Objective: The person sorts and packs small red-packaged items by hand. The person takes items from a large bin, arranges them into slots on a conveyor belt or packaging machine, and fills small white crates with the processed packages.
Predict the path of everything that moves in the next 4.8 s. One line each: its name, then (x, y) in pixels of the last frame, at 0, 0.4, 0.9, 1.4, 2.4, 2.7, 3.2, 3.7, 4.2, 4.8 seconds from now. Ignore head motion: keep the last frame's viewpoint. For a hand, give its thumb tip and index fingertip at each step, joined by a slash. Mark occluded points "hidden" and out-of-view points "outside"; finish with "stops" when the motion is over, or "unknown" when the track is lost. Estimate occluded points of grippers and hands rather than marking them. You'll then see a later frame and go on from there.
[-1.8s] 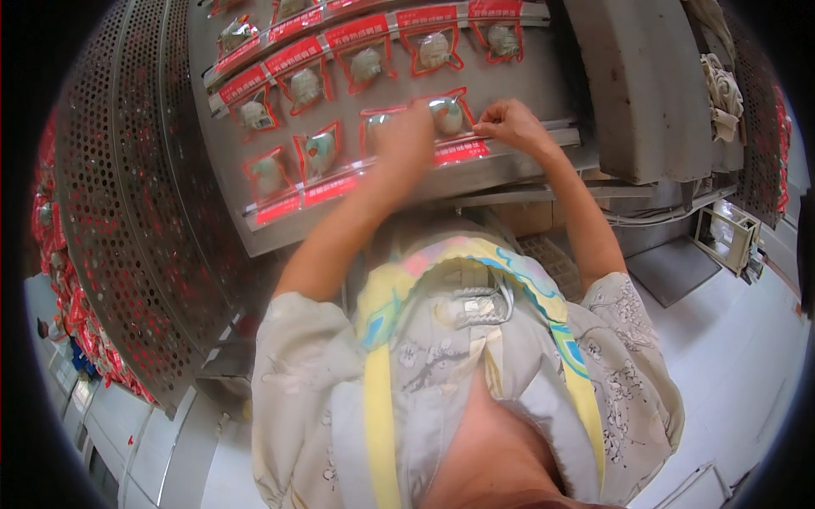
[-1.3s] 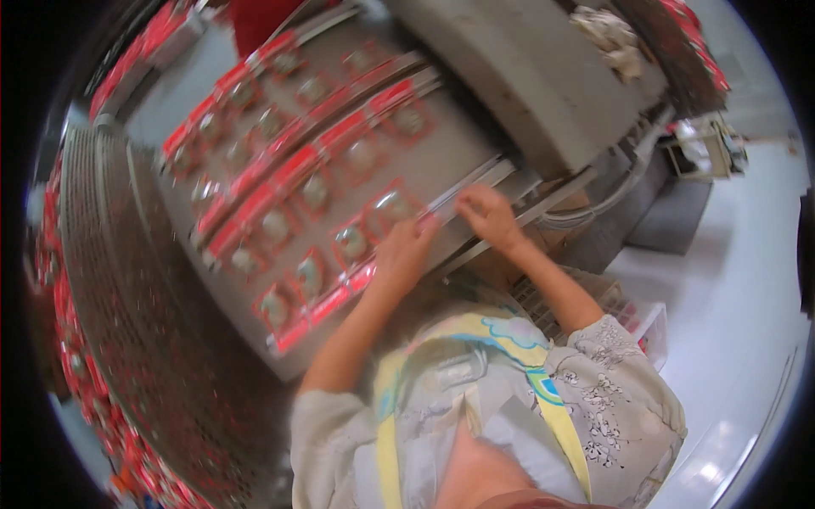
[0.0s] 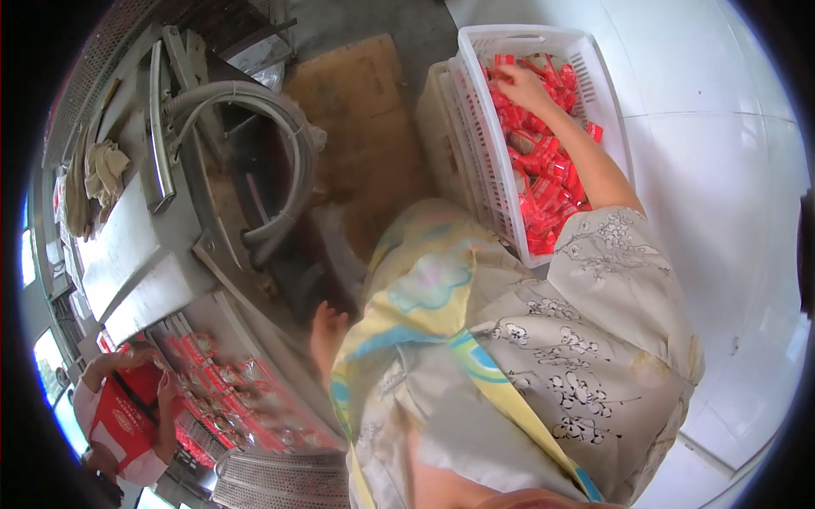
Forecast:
red-trimmed egg packet: hidden hidden (418, 142) (251, 361) (241, 342) (249, 337) (254, 336) (245, 355) stops
steel vacuum sealer lid with handle: (127, 248) (127, 248) (127, 248) (127, 248) (127, 248) (127, 248) (127, 248) (127, 248) (127, 248) (148, 223)
left hand: (342, 318)/(325, 306) (345, 313)/(331, 297) (342, 314)/(334, 294) (243, 380)/(247, 371) (253, 360)/(235, 367) (261, 358)/(242, 364) (263, 359)/(249, 366) (267, 358)/(257, 350) (279, 356)/(259, 347) (275, 348)/(253, 343)
right hand: (496, 80)/(497, 69) (498, 95)/(495, 94) (463, 118)/(441, 115) (233, 365)/(246, 362) (241, 332)/(240, 326) (246, 329)/(244, 320) (248, 323)/(246, 313) (234, 342)/(227, 336) (165, 147)/(143, 172) (197, 49)/(189, 53)

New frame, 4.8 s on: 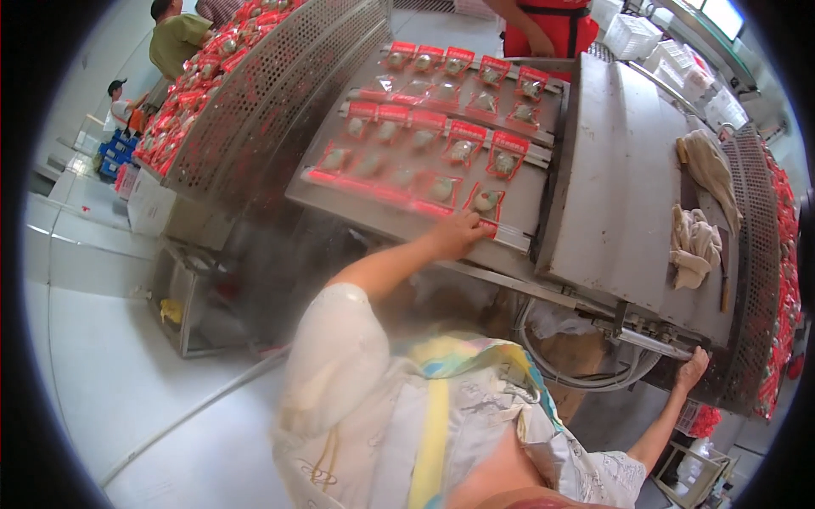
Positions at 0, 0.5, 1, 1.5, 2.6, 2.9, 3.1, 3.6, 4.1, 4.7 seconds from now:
steel vacuum sealer lid with handle: (643, 185) (653, 185) (660, 178) (636, 117) (452, 132) (449, 136) (450, 135) (464, 118) stops
left hand: (470, 243)/(492, 233) (461, 294)/(468, 268) (413, 287)/(416, 260) (494, 427)/(561, 381) (359, 236)/(343, 223) (356, 239)/(342, 228) (358, 249)/(349, 223) (555, 306)/(561, 279) (615, 266)/(607, 235) (628, 250)/(625, 248)
right hand: (693, 355)/(698, 346) (697, 352)/(701, 345) (703, 351)/(706, 347) (719, 343)/(727, 332) (432, 270)/(442, 265) (433, 268)/(437, 268) (422, 266)/(429, 260) (554, 352)/(575, 322) (659, 314)/(687, 302) (666, 268)/(680, 247)

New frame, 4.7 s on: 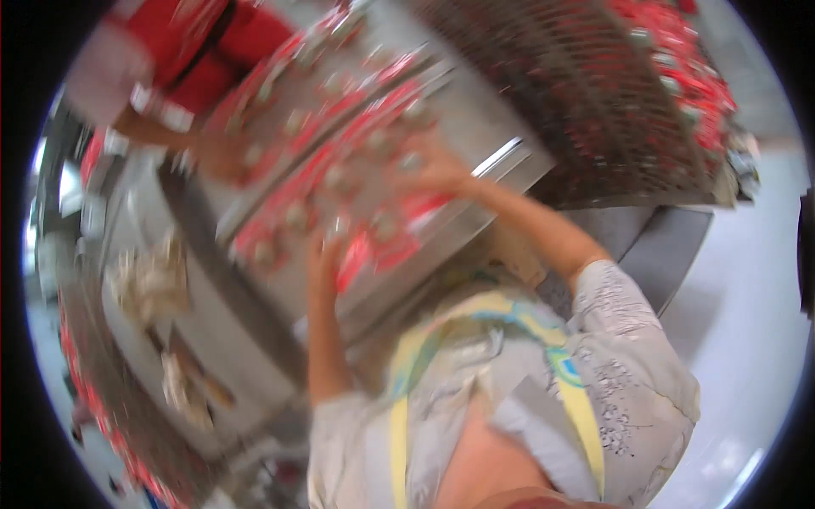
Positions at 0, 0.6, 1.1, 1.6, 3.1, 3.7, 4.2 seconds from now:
bunch of sealed red egg packets: (382, 223) (468, 134) (711, 74) (698, 93) (694, 90) hidden hidden
left hand: (335, 244)/(336, 238) (396, 118)/(428, 111) (725, 64)/(712, 56) (720, 159)/(731, 141) (643, 63)/(634, 38) (409, 249)/(390, 237) (307, 209)/(262, 230)
right hand: (394, 188)/(387, 135) (512, 110)/(471, 87) (740, 75)/(720, 62) (703, 74)/(712, 76) (706, 104)/(707, 91) (720, 78)/(702, 62) (507, 111)/(496, 71)

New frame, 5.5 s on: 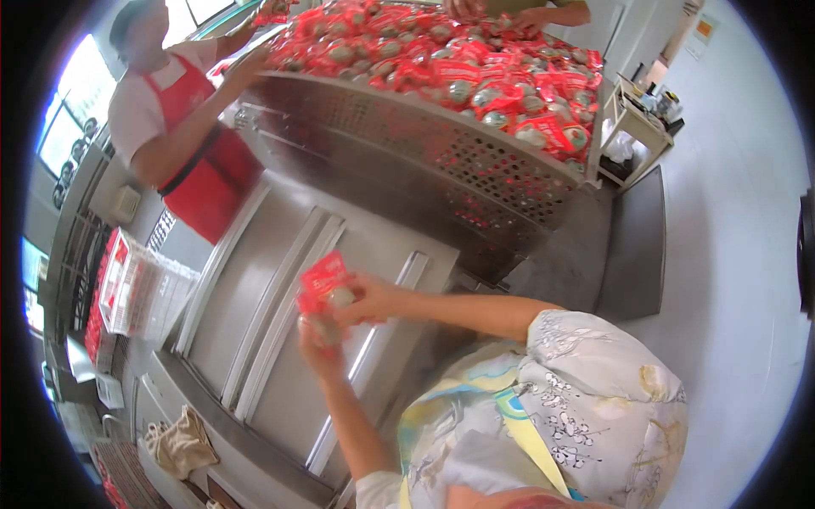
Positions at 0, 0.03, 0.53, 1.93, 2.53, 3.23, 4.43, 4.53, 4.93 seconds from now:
bunch of sealed red egg packets: (326, 298) (330, 284) (471, 82) (457, 79) hidden hidden hidden hidden hidden
bunch of unsealed red egg packets: hidden hidden hidden hidden hidden (469, 420) (469, 420) (426, 403) (423, 396)
left hand: (299, 332)/(313, 312) (302, 323)/(317, 300) (507, 78)/(485, 64) (357, 187)/(353, 174) (394, 331)/(383, 309) (405, 290)/(403, 287) (420, 403)/(448, 409) (419, 403)/(445, 408) (439, 391)/(448, 395)
right hand: (331, 321)/(329, 314) (342, 307)/(338, 298) (543, 57)/(539, 56) (481, 72)/(476, 50) (543, 224)/(542, 217) (424, 346)/(424, 346) (385, 408)/(404, 433) (386, 405)/(405, 431) (385, 394)/(401, 412)

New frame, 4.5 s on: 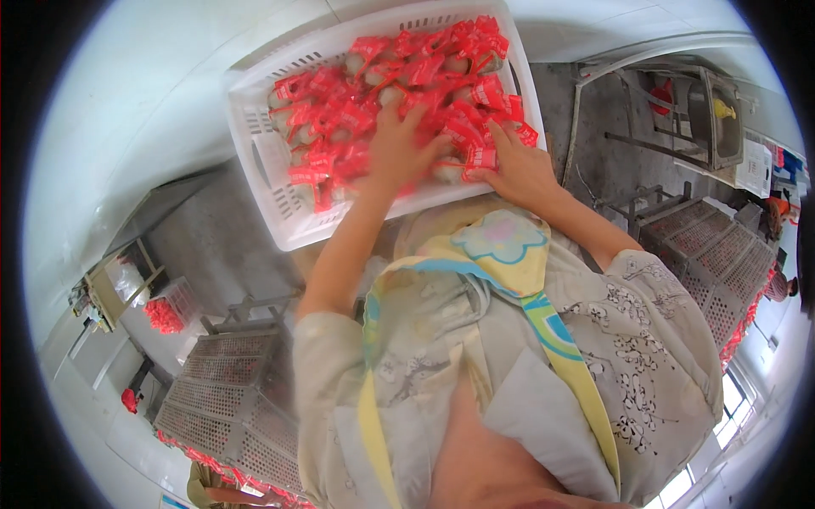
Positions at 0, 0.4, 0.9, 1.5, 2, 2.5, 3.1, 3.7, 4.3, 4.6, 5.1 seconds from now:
bunch of unsealed red egg packets: (439, 130) (435, 139) (427, 150) (425, 165) (413, 172) (379, 202) (365, 213) (274, 346) (345, 458) (364, 360) (414, 129)
left hand: (447, 138)/(427, 104) (414, 125)/(410, 112) (377, 127)/(371, 121) (388, 145)/(380, 133) (353, 152)/(347, 147) (275, 216)/(283, 200) (307, 243)/(302, 236) (264, 373)/(263, 363) (368, 479)/(369, 473) (409, 393)/(416, 388) (449, 130)/(475, 153)
right hand: (482, 175)/(497, 127) (471, 185)/(477, 148) (470, 191)/(473, 176) (471, 197)/(449, 163) (457, 187)/(454, 178) (432, 195)/(428, 189) (367, 213)/(355, 198) (264, 406)/(260, 395) (331, 483)/(331, 482) (324, 386)/(330, 389) (401, 93)/(376, 108)

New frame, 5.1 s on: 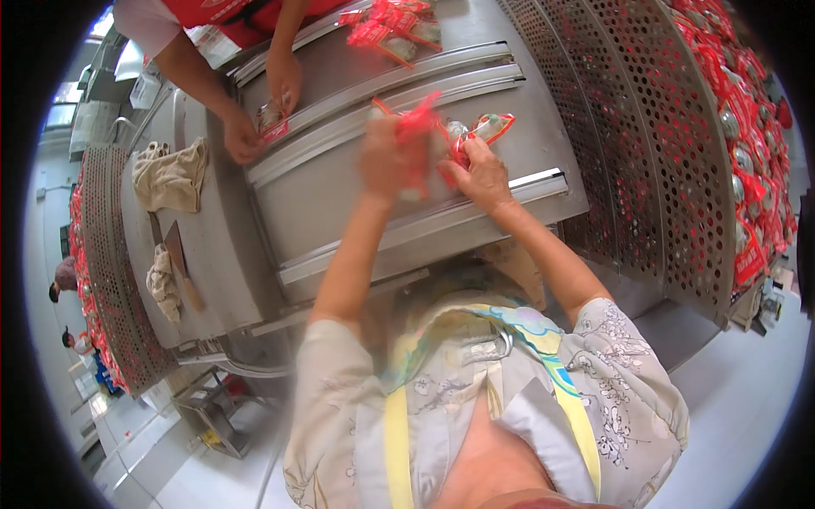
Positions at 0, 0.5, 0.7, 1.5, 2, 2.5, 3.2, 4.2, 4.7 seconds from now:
bunch of unsealed red egg packets: (439, 146) (442, 140) (440, 116) stops
red-trimmed egg packet: hidden (374, 136) (345, 130) (313, 142) (316, 158) (321, 136) (288, 113) (295, 95) (295, 95)
left hand: (418, 129)/(401, 119) (358, 126)/(353, 110) (333, 121)/(334, 112) (307, 146)/(309, 142) (302, 161)/(307, 165) (302, 138)/(310, 143) (288, 116)/(280, 115) (345, 89)/(348, 89) (337, 106)/(342, 107)
right hand: (448, 162)/(465, 154) (491, 130)/(498, 113) (449, 124)/(455, 103) (323, 139)/(322, 138) (326, 138)/(335, 141) (331, 118)/(338, 126) (317, 105)/(322, 99) (373, 81)/(373, 77) (363, 80)/(372, 85)

